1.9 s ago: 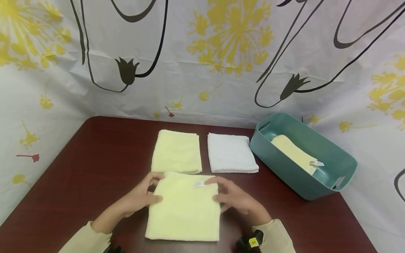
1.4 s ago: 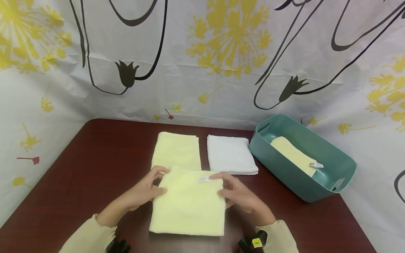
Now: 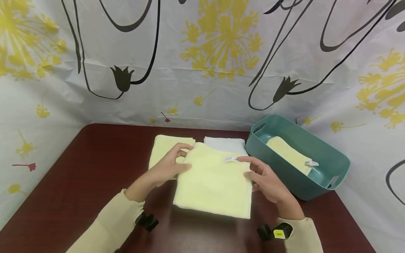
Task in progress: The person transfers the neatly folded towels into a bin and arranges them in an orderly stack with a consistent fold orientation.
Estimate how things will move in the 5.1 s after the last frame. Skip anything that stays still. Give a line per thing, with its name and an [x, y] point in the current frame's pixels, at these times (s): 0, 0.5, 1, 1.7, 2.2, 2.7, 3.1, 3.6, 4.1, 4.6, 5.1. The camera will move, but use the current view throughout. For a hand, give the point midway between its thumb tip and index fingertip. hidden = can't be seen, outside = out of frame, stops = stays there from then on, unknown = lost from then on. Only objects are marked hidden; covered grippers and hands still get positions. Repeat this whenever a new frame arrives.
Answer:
folded yellow towel with tag: [214, 181] [223, 176] [235, 172] [252, 168] [266, 165] [274, 162] [283, 156] [287, 149] [294, 146] [303, 145] [306, 140]
left hand: [196, 156] [205, 151] [217, 146] [236, 139] [248, 136] [258, 132] [269, 126] [276, 120] [283, 118] [292, 116] [297, 113]
right hand: [243, 167] [252, 163] [265, 160] [284, 156] [297, 155] [306, 152] [318, 148] [321, 142] [329, 140] [338, 140] [343, 136]

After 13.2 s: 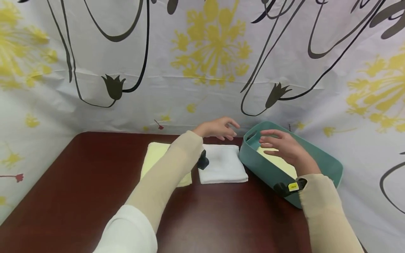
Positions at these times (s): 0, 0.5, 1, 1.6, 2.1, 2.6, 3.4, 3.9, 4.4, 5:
folded yellow towel: [158, 158] [158, 158] [158, 158] [158, 158] [158, 158] [158, 158] [158, 158] [155, 166] stops
left hand: [241, 131] [219, 130] [198, 135] [177, 142] [163, 147] [152, 155] [144, 165] [149, 162] [155, 160] [155, 158]
right hand: [265, 135] [255, 135] [236, 138] [211, 146] [204, 151] [195, 156] [187, 161] stops

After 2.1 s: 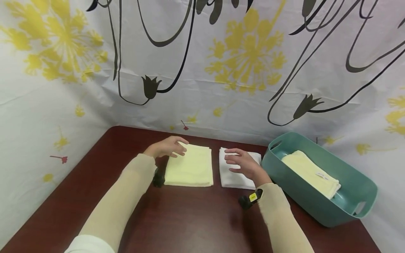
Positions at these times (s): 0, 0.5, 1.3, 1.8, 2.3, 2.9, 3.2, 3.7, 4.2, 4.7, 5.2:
folded yellow towel: [190, 166] [190, 166] [190, 166] [188, 164] [189, 163] [190, 163] [192, 164] [194, 164] [199, 162] [206, 159] [209, 157]
left hand: [191, 147] [180, 154] [171, 162] [176, 160] [181, 158] [182, 157] [182, 158] [183, 157] [188, 152] [193, 148] [196, 146]
right hand: [229, 155] [220, 159] [211, 162] [210, 161] [210, 161] [211, 160] [213, 161] [216, 159] [222, 157] [230, 155] [232, 153]

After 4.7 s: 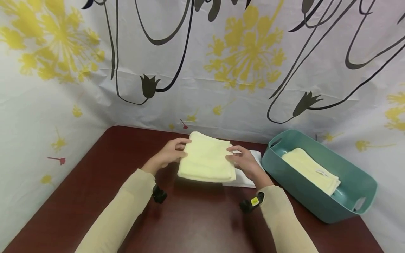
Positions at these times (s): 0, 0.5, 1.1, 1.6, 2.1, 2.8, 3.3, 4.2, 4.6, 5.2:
folded yellow towel: [207, 158] [210, 156] [218, 154] [229, 154] [240, 154] [256, 154] [266, 153] [281, 154] [287, 154] [298, 158]
left hand: [193, 147] [196, 145] [204, 142] [214, 141] [225, 141] [241, 139] [252, 136] [266, 137] [272, 137] [282, 138]
right hand: [230, 154] [233, 151] [242, 150] [253, 150] [264, 152] [281, 152] [291, 152] [307, 153] [315, 154] [327, 158]

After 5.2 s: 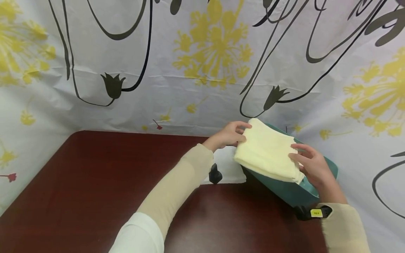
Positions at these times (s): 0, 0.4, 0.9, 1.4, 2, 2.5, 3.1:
folded yellow towel: [268, 152] [274, 153] [280, 154] [285, 154] [290, 154] [293, 152] [298, 149]
left hand: [253, 133] [259, 134] [266, 135] [271, 135] [277, 134] [282, 133] [286, 131]
right hand: [293, 150] [300, 151] [308, 153] [311, 154] [314, 154] [320, 153] [322, 149]

